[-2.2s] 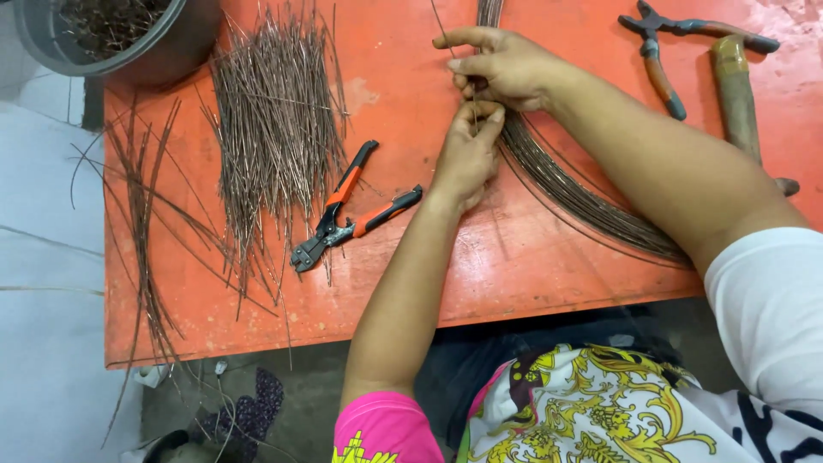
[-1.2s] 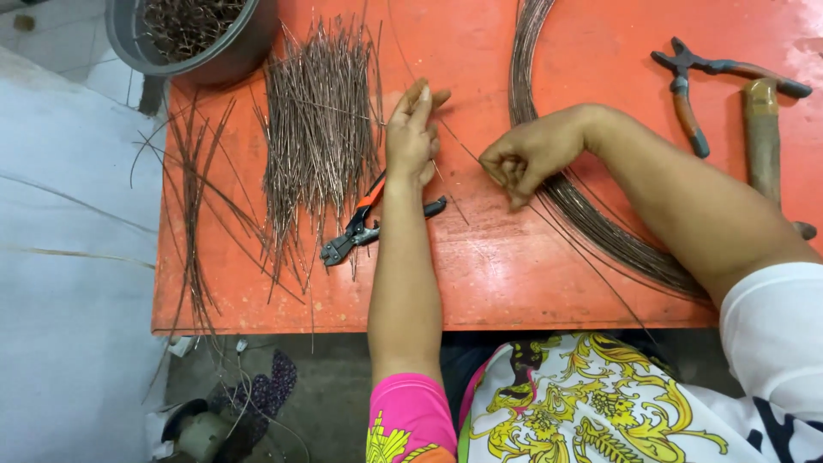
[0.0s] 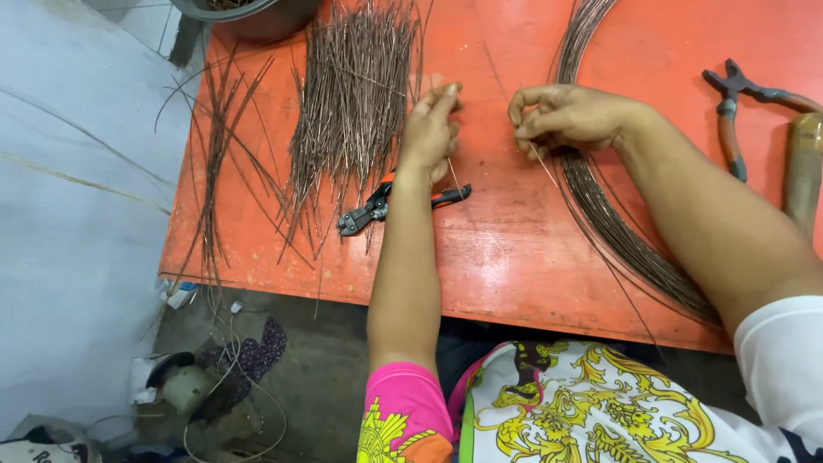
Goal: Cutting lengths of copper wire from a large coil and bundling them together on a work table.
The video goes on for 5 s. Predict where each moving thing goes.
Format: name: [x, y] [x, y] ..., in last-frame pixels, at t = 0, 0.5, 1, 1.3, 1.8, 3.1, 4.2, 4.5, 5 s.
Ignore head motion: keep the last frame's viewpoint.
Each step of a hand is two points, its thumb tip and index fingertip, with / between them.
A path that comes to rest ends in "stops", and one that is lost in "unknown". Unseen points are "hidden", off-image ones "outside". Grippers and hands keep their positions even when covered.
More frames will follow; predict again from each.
orange-handled bolt cutters: [383, 203] [383, 203] [383, 203] [383, 203] [383, 203] [426, 162] [472, 168] [472, 168] [513, 152]
long copper wire strand: [547, 174] [535, 179] [518, 217] [517, 220] [501, 230] [476, 236] [485, 243] [487, 243] [495, 251]
short cut copper wire pieces: [450, 165] [490, 157] [470, 180] [453, 166] [429, 151] [413, 155] [418, 160] stops
left hand: [452, 89]/[462, 87] [464, 91]/[469, 86] [452, 90]/[466, 77] [433, 81]/[441, 71] [398, 57]/[417, 46] [379, 59]/[399, 56] [393, 66]/[400, 76] [386, 66]/[398, 63] [398, 89]/[384, 97]
right hand: [521, 136]/[520, 126] [495, 143]/[506, 162] [489, 192]/[504, 204] [499, 203]/[506, 208] [487, 229]/[503, 225] [446, 164]/[449, 159] [482, 169]/[472, 140] [495, 165]/[471, 157] [540, 158]/[516, 149]

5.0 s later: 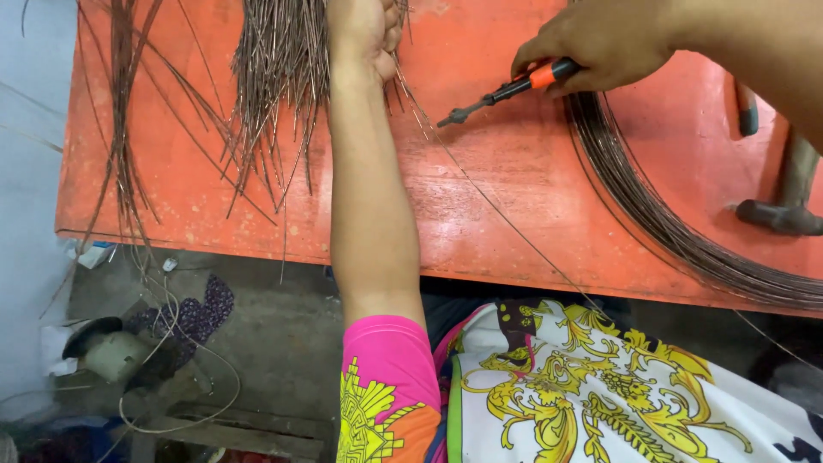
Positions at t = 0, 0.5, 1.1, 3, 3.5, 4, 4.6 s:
orange-handled bolt cutters: [521, 85] [514, 96] [502, 98] hidden hidden [571, 68] [564, 103]
long copper wire strand: [489, 202] [490, 200] [489, 201] [547, 208] [561, 189] [503, 197] [517, 198]
short cut copper wire pieces: [406, 93] [409, 89] [408, 84] [509, 157] [530, 135] [448, 114] [447, 85]
left hand: outside outside outside [492, 72]/[516, 63] [484, 65]/[506, 66] [428, 10]/[452, 8] outside
right hand: [557, 93]/[527, 80] [553, 100]/[517, 84] [540, 100]/[522, 86] unknown

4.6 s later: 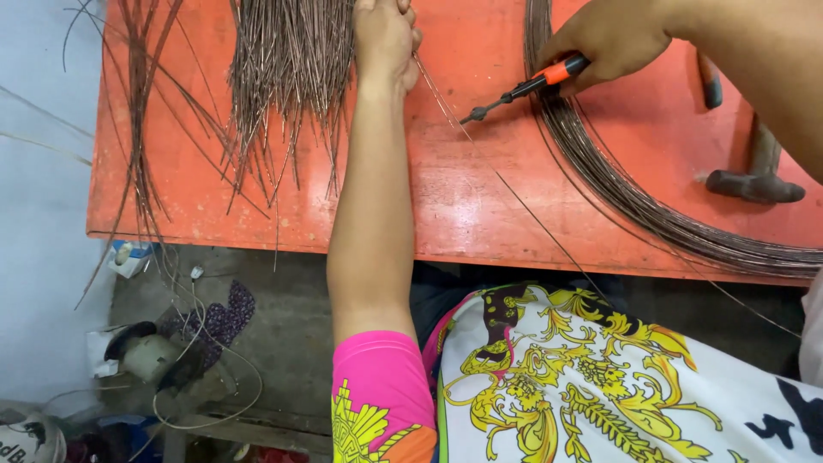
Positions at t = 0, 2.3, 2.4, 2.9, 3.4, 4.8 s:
orange-handled bolt cutters: [534, 85] hidden hidden [520, 70] [514, 77] hidden
long copper wire strand: [504, 183] [505, 177] [504, 177] [479, 172] [482, 171] [520, 172]
short cut copper wire pieces: [428, 80] [469, 119] [463, 113] [401, 70] [403, 68] [474, 119]
left hand: [395, 2]/outside [441, 45]/[460, 47] [433, 40]/[452, 42] outside outside [457, 53]/[479, 40]

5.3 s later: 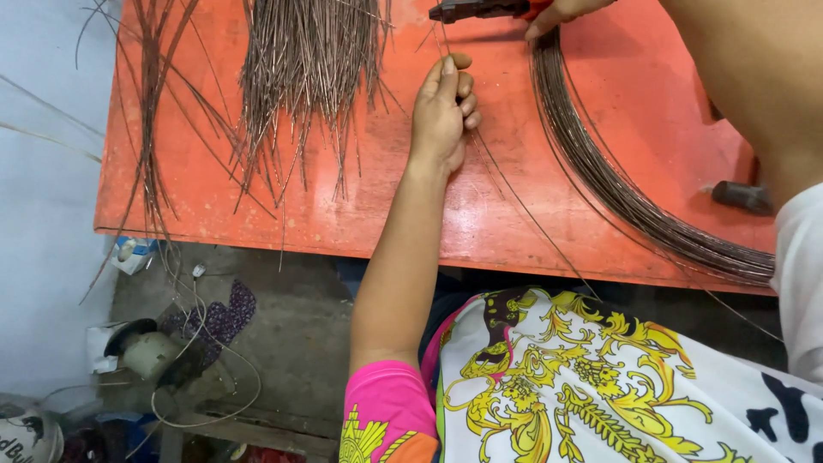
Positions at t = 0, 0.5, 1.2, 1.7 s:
orange-handled bolt cutters: hidden [509, 39] [457, 82] [481, 26]
long copper wire strand: [509, 188] [505, 173] [511, 192] [525, 184]
short cut copper wire pieces: [477, 131] [436, 81] [418, 78] [455, 156]
left hand: [452, 63]/[470, 62] [399, 16]/[399, 14] outside [438, 66]/[450, 55]

